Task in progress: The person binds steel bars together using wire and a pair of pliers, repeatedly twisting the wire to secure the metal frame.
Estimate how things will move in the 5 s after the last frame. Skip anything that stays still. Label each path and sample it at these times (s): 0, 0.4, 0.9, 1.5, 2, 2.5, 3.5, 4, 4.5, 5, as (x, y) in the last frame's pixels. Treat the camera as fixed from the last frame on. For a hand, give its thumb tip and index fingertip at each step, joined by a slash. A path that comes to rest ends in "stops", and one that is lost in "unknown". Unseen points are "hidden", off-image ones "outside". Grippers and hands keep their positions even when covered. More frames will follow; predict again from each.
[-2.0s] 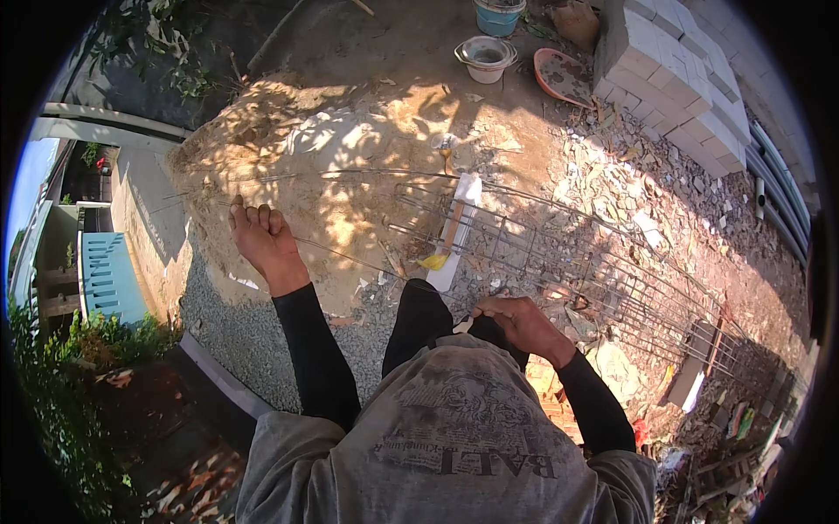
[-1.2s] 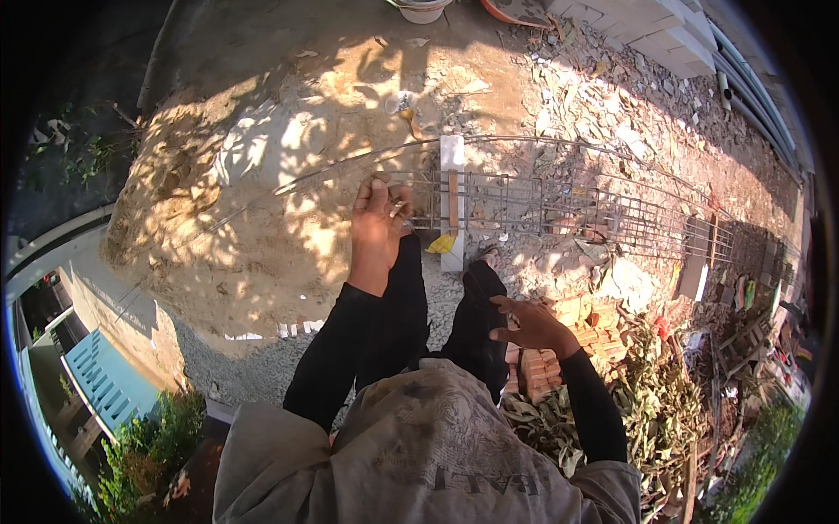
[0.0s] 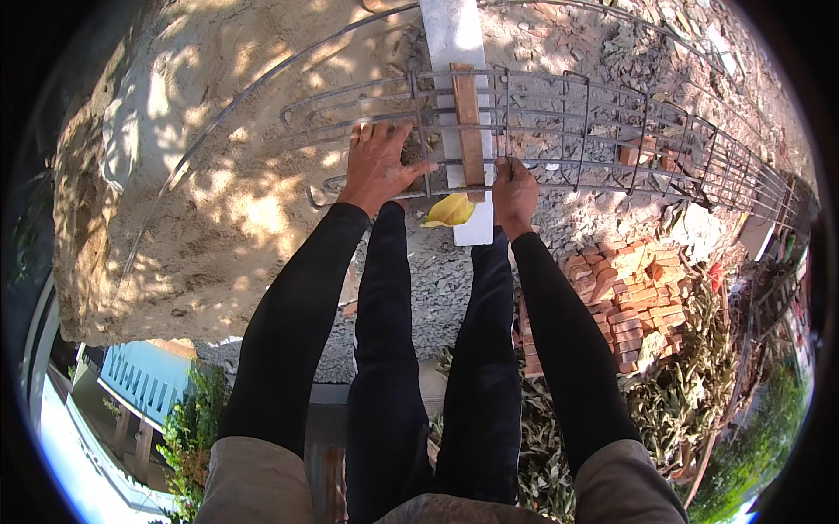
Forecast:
thin tie wire: (465, 162) (461, 153) (452, 136) (431, 136) (438, 134) (431, 148) (435, 143) (423, 158) (405, 155) (383, 166)
left hand: (432, 176)/(406, 127) (424, 153)/(411, 141) (431, 144)/(420, 139) (432, 144)/(426, 141) (437, 144)/(431, 141) (430, 141)/(424, 140) (438, 133)/(421, 140) (447, 134)/(428, 142) (414, 139)/(397, 147) (409, 143)/(396, 146)
right hand: (499, 161)/(499, 166) (501, 160)/(506, 160) (486, 150)/(480, 139) (446, 123)/(448, 122) (446, 130)/(451, 125) (432, 149)/(432, 154) (442, 149)/(446, 152) (403, 193)/(409, 166) (392, 165)/(402, 158) (362, 182)/(372, 171)

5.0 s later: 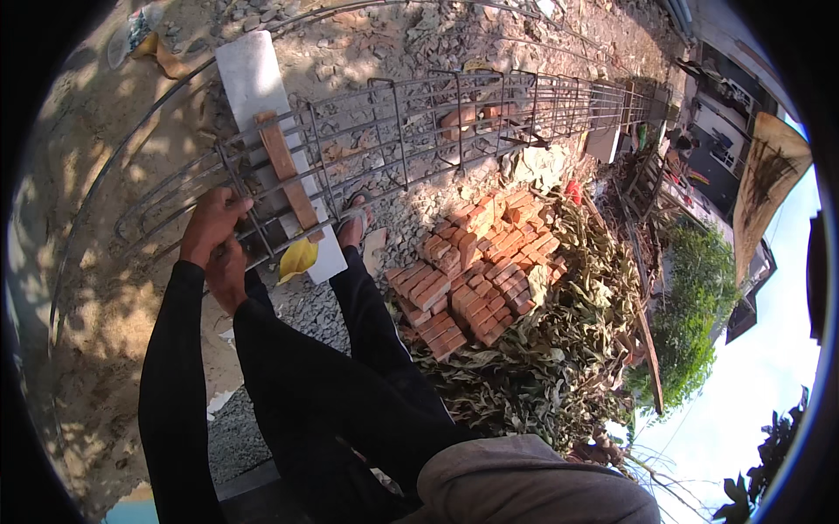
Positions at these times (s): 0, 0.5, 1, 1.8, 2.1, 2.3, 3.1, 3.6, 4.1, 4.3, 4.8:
long dark metal pliers: (526, 136) (526, 136) (526, 136) (526, 136) (526, 136) (526, 136) (526, 136) (526, 136) (526, 136) (526, 136) (573, 161)
thin tie wire: (236, 231) (233, 250) (189, 237) (227, 184) (176, 227) (281, 199) (327, 234) (274, 202) (217, 208) (212, 212) (220, 204)
left hand: (252, 199)/(241, 205) (280, 189)/(265, 184) (283, 189)/(271, 186) (274, 193)/(273, 199) (274, 195)/(272, 194) (274, 196)/(271, 190) (267, 201)/(265, 191) (258, 206)/(256, 194) (215, 205)/(212, 203) (210, 205)/(203, 208) (223, 198)/(211, 202)
right hand: (221, 254)/(227, 239) (225, 281)/(229, 264) (155, 260)/(157, 253) (237, 170)/(249, 169) (256, 178)/(260, 191) (274, 184)/(278, 191) (274, 196)/(280, 204) (283, 205)/(284, 201) (533, 163)/(543, 165) (542, 148)/(551, 151) (584, 171)/(583, 169)

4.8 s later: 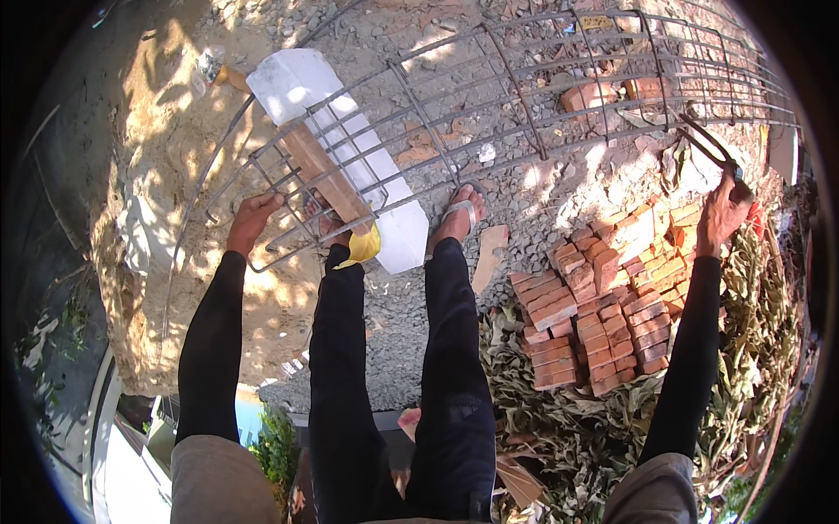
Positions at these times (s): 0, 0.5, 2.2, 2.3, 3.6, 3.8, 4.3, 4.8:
long dark metal pliers: (712, 151) (472, 213) (312, 223) (306, 225) (304, 199) (292, 226) (296, 191) (280, 284)
thin tie wire: (285, 199) (309, 188) (329, 182) (329, 184) (326, 182) (329, 176) (283, 215) (294, 261)
left hand: (281, 196)/(282, 196) (303, 185)/(306, 189) (319, 169)/(321, 179) (318, 170)/(321, 180) (317, 169)/(320, 175) (319, 166)/(320, 171) (282, 231)/(286, 223) (296, 287)/(306, 254)
right hand: (729, 169)/(732, 168) (464, 239)/(463, 242) (329, 218)/(351, 219) (323, 217)/(343, 229) (332, 204)/(350, 189) (309, 231)/(342, 247) (319, 170)/(312, 153) (299, 294)/(328, 302)

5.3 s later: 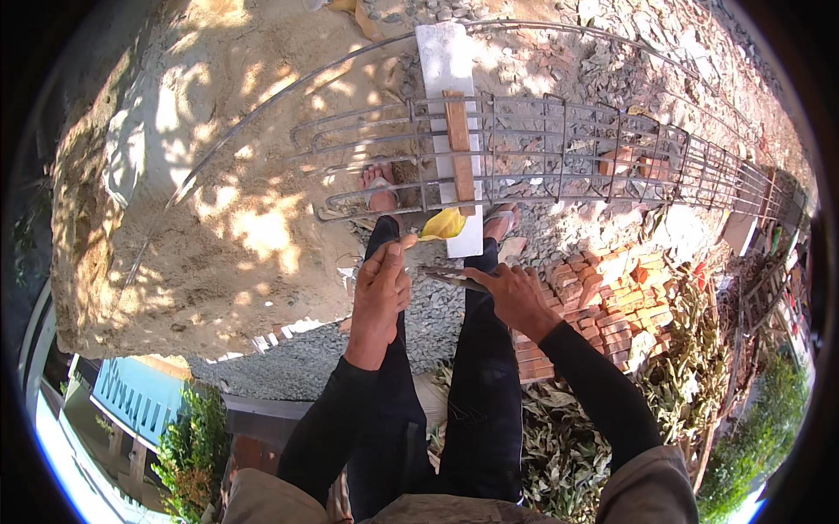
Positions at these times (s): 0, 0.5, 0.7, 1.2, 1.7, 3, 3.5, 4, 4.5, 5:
long dark metal pliers: (456, 276) (469, 193) (490, 206) stops
thin tie wire: (404, 246) (447, 265) (467, 252) (501, 282) (512, 291) (513, 151) (492, 141) (486, 134) (488, 144) (489, 154)
left hand: (400, 245)/(417, 244) (446, 269)/(456, 270) (466, 260)/(473, 256) (476, 268)/(480, 277) (492, 288)/(500, 296) (478, 155)/(473, 138) (484, 152)/(485, 151) stops
right hand: (498, 290)/(473, 265) (487, 226)/(497, 193) (484, 260)/(484, 247) (528, 284)/(533, 280) (528, 302)/(529, 292) (547, 157)/(549, 156) (508, 129)/(507, 130) (494, 139)/(500, 139) (496, 144)/(497, 150) (498, 159)/(493, 167)

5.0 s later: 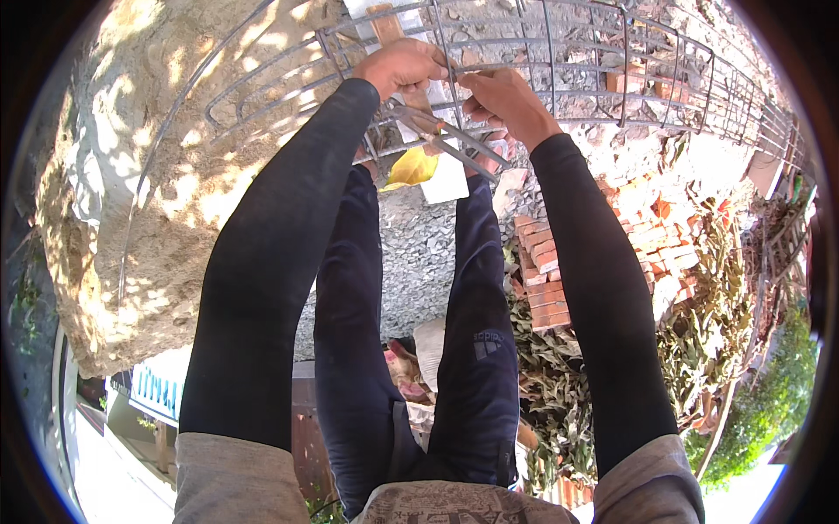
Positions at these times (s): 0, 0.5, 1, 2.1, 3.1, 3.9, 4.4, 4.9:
thin tie wire: (454, 75) (455, 72) (461, 70) (448, 92) (370, 150) (387, 169) (404, 82) (408, 70)
left hand: (445, 74)/(451, 69) (449, 74)/(452, 74) (449, 72)/(451, 70) (453, 75)/(447, 71) (434, 63)/(427, 60) (425, 52)/(415, 52) (428, 53)/(407, 51) (444, 41)/(434, 28)
right hand: (462, 79)/(461, 91) (460, 85)/(471, 89) (468, 71)/(469, 72) (446, 132)/(448, 104) (424, 82)/(419, 72) (409, 118)/(414, 105) (416, 98)/(415, 88) (385, 100)/(403, 82)

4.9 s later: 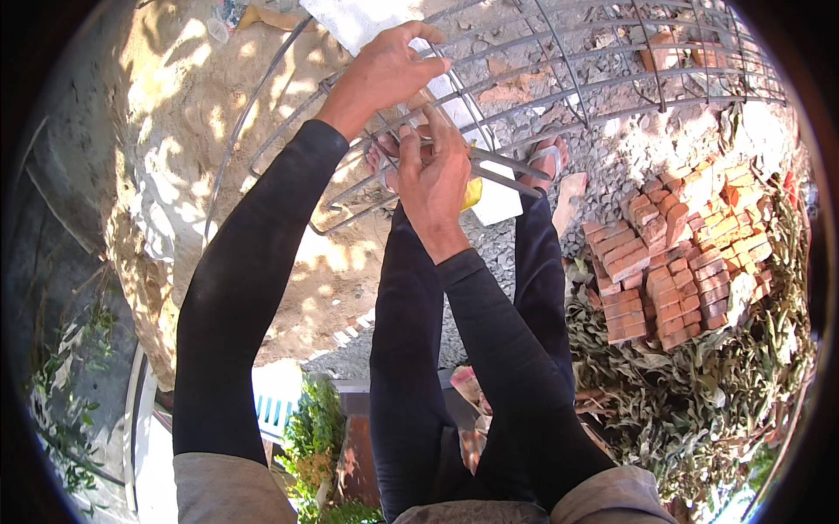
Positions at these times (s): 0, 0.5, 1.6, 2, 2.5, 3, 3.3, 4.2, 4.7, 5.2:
long dark metal pliers: (488, 165) (488, 165) (488, 165) (488, 165) (488, 165) (491, 165) (505, 217) (516, 113) (504, 118) (500, 117)
thin tie wire: (426, 100) (390, 16) (475, 88) (484, 92) (480, 90) (487, 86) (494, 82) (511, 84) stops
left hand: (452, 62)/(442, 49) (365, 14)/(385, 20) (472, 101)/(471, 89) (475, 99)/(477, 87) (475, 98)/(473, 87) (472, 93)/(469, 88) (487, 78)/(481, 95) (506, 72)/(497, 90) stops
right hand: (410, 135)/(426, 113) (446, 4)/(424, 12) (481, 82)/(481, 69) (521, 116)/(516, 104) (577, 128)/(562, 113) (521, 176)/(506, 140) (558, 245)/(546, 205) (604, 149)/(563, 84) (581, 140)/(577, 109) (582, 137)/(571, 84)

